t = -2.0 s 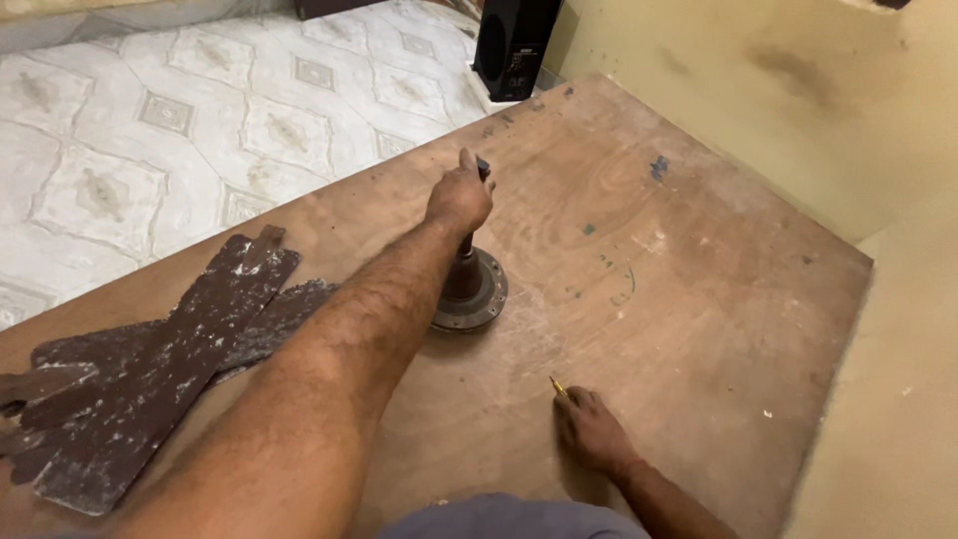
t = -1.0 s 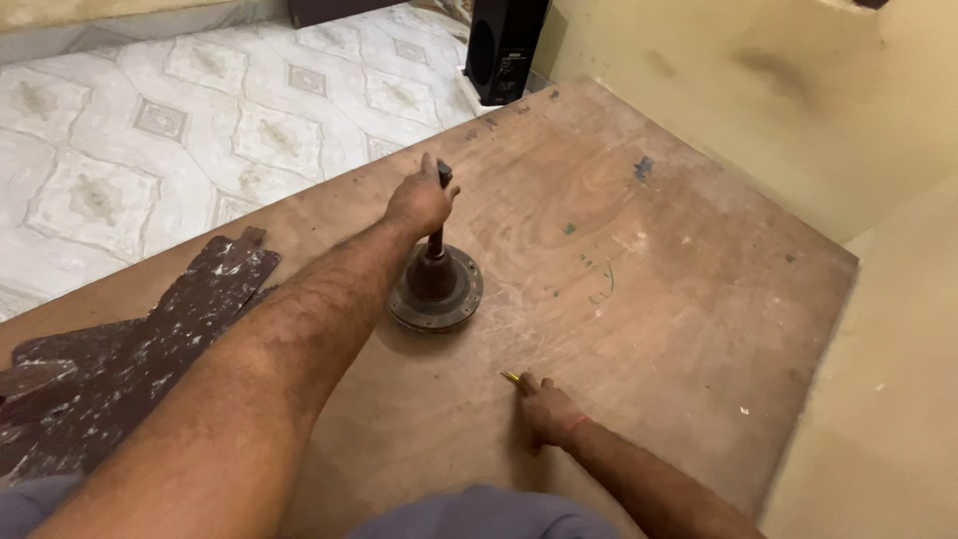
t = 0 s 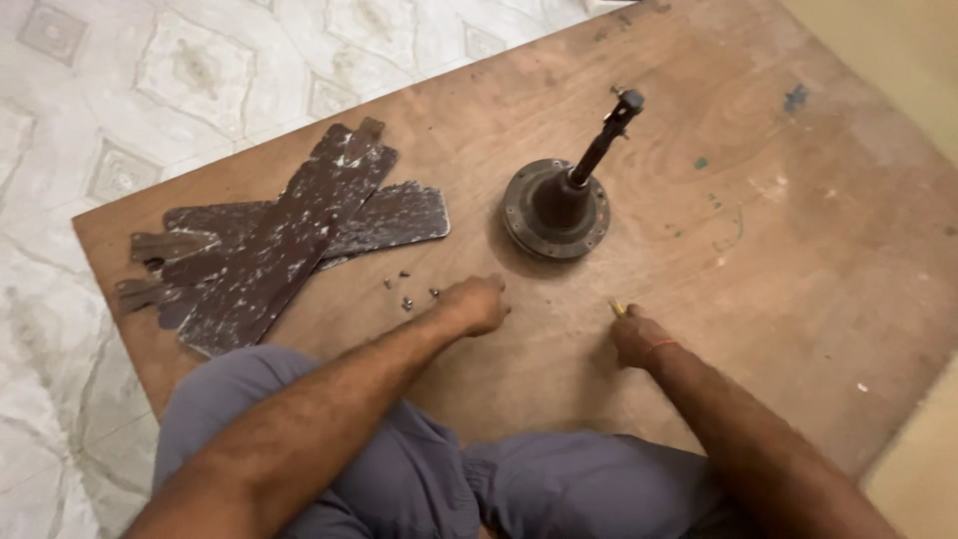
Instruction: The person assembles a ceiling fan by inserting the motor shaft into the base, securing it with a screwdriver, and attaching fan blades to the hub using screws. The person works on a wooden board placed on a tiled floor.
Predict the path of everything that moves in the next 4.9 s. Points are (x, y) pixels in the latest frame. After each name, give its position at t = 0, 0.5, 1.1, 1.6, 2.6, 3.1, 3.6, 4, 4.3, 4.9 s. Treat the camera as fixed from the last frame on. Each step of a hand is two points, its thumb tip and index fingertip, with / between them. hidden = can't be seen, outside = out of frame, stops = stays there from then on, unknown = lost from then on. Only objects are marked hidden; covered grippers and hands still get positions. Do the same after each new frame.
ceiling fan motor with downrod: (560, 202) (560, 202) (560, 202) (560, 202) (560, 202) (560, 202) (560, 202) (561, 180) (556, 185) (545, 195)
brown speckled fan blade: (292, 240) (292, 240) (313, 210) (309, 215) (693, 97) (744, 212) (645, 317) (647, 337) (644, 337) (637, 338)
yellow screwdriver: (618, 310) (513, 326) (507, 320) (507, 320) (501, 337) stops
left hand: (512, 305)/(500, 286) (478, 260)/(466, 234) (334, 257)/(286, 200) (325, 266)/(284, 200) (601, 218)/(565, 86) (563, 243)/(556, 249) (535, 234)/(529, 234) (522, 230)/(516, 233) stops
right hand: (616, 365)/(621, 346) (530, 381)/(513, 340) (528, 379)/(516, 338) (530, 372)/(525, 345) (705, 174)/(704, 116) (794, 178)/(790, 171) (660, 277)/(650, 287) (647, 291)/(641, 302) (643, 290)/(635, 301) (637, 295)/(641, 300)

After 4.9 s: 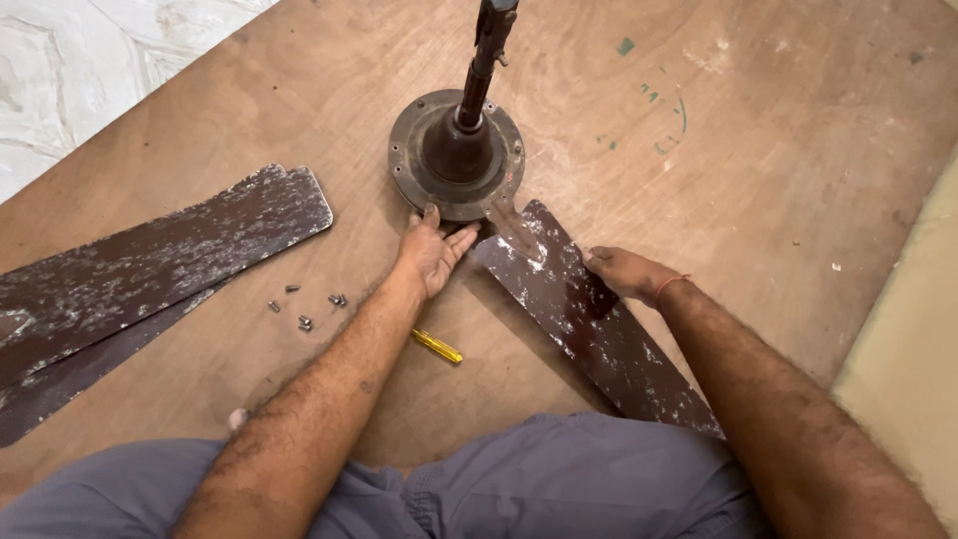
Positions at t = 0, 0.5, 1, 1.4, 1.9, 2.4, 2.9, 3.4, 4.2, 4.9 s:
brown speckled fan blade: (593, 317) (593, 315) (595, 317) (595, 317) (594, 318) (595, 318) (592, 320) (584, 314) (590, 298) (590, 298)
small metal screw: (341, 301) (341, 301) (341, 301) (341, 301) (341, 301) (341, 301) (341, 301) (339, 292) (462, 271) (486, 256)
left hand: (429, 206)/(431, 204) (433, 208)/(436, 206) (433, 208)/(433, 203) (433, 209)/(436, 205) (431, 212)/(430, 208) (400, 247)/(394, 238) (335, 325)/(333, 296) (337, 304)/(342, 296) (460, 268)/(464, 263) (373, 273)/(376, 265)
right hand: (587, 258)/(592, 257) (585, 255)/(588, 256) (587, 256)/(583, 264) (585, 255)/(584, 260) (591, 249)/(594, 261) (586, 243)/(587, 255) (587, 243)/(577, 267) (584, 238)/(587, 255) (472, 272)/(468, 264) (499, 265)/(493, 255)

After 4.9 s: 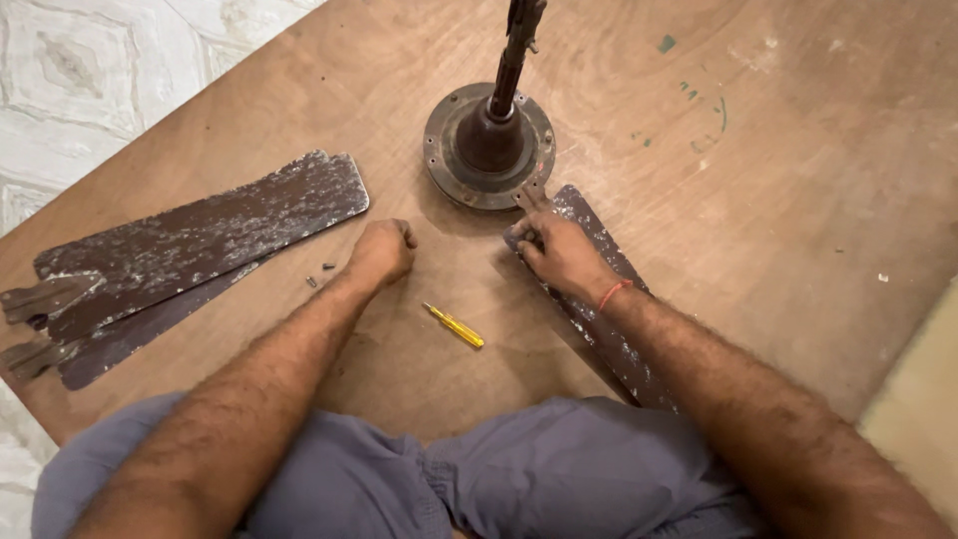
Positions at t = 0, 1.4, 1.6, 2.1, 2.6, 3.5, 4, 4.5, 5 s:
brown speckled fan blade: (606, 284) (586, 294) (587, 297) (591, 295) (594, 294) (590, 295) (592, 292) (588, 298) (628, 291)
left hand: (407, 252)/(410, 245) (528, 226)/(537, 228) (533, 229)/(538, 228) (537, 233)/(538, 225) (537, 232)/(537, 221) (537, 230)/(541, 222) (536, 228)/(541, 221) (525, 236)/(534, 239) (417, 275)/(402, 267)
right hand: (523, 246)/(518, 236) (541, 189)/(546, 187) (544, 186)/(551, 181) (559, 189)/(565, 183) (554, 197)/(549, 190) (540, 199)/(560, 195) (552, 198)/(553, 188) (541, 203)/(557, 198) (493, 272)/(506, 264)

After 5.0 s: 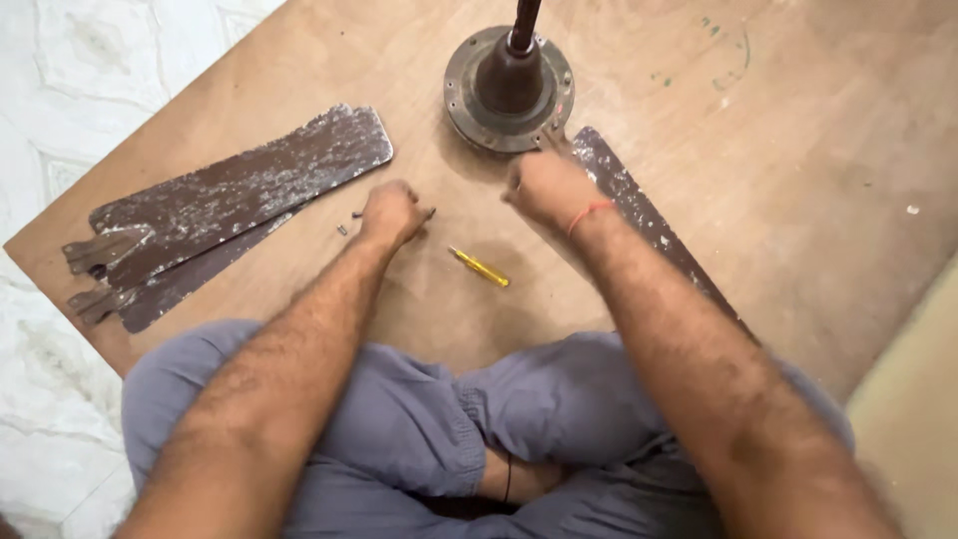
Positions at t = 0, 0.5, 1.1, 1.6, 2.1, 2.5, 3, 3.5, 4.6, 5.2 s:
yellow screwdriver: (481, 268) (481, 268) (481, 268) (481, 268) (481, 268) (481, 268) (481, 268) (481, 268) (495, 238) (557, 89)
small metal screw: (430, 214) (440, 192) (468, 149) (534, 124) (532, 121) (531, 122) (529, 122) (530, 124) (539, 130) (540, 124)
left hand: (429, 212)/(413, 205) (447, 195)/(438, 200) (461, 162)/(468, 160) (491, 185)/(498, 162) (503, 198)/(513, 174) (495, 174)/(502, 147) (496, 177)/(504, 148) (496, 176)/(504, 149) (469, 165)/(486, 138) (473, 166)/(491, 139)
right hand: (504, 199)/(517, 192) (472, 208)/(474, 185) (481, 156)/(479, 144) (545, 123)/(550, 117) (542, 122)/(536, 120) (540, 121)/(536, 120) (528, 128)/(537, 119) (531, 129)/(543, 119) (506, 252)/(528, 250) (578, 93)/(571, 83)

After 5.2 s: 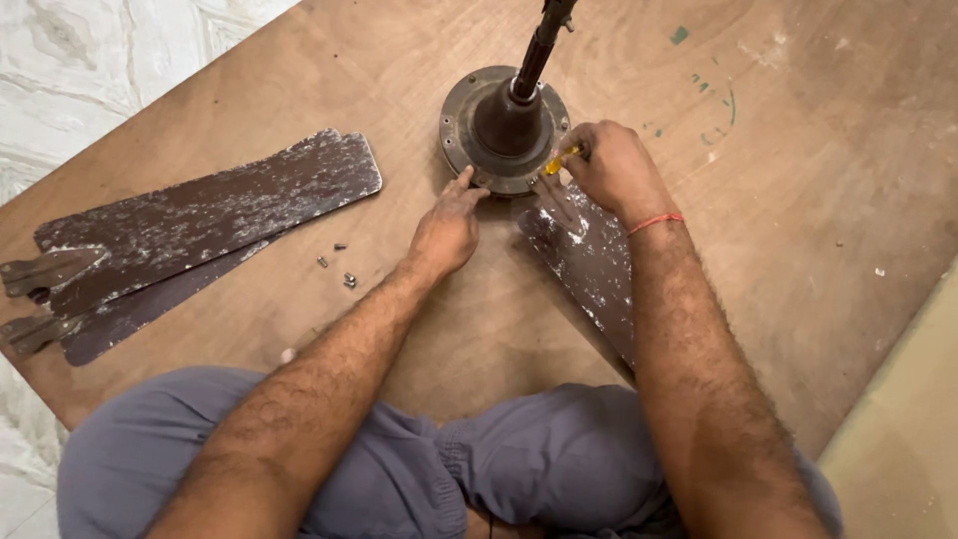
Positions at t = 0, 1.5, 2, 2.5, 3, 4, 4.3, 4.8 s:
right hand: (574, 159)/(567, 149) (554, 153)/(561, 152) (548, 156)/(571, 157) (556, 159)/(570, 152) stops

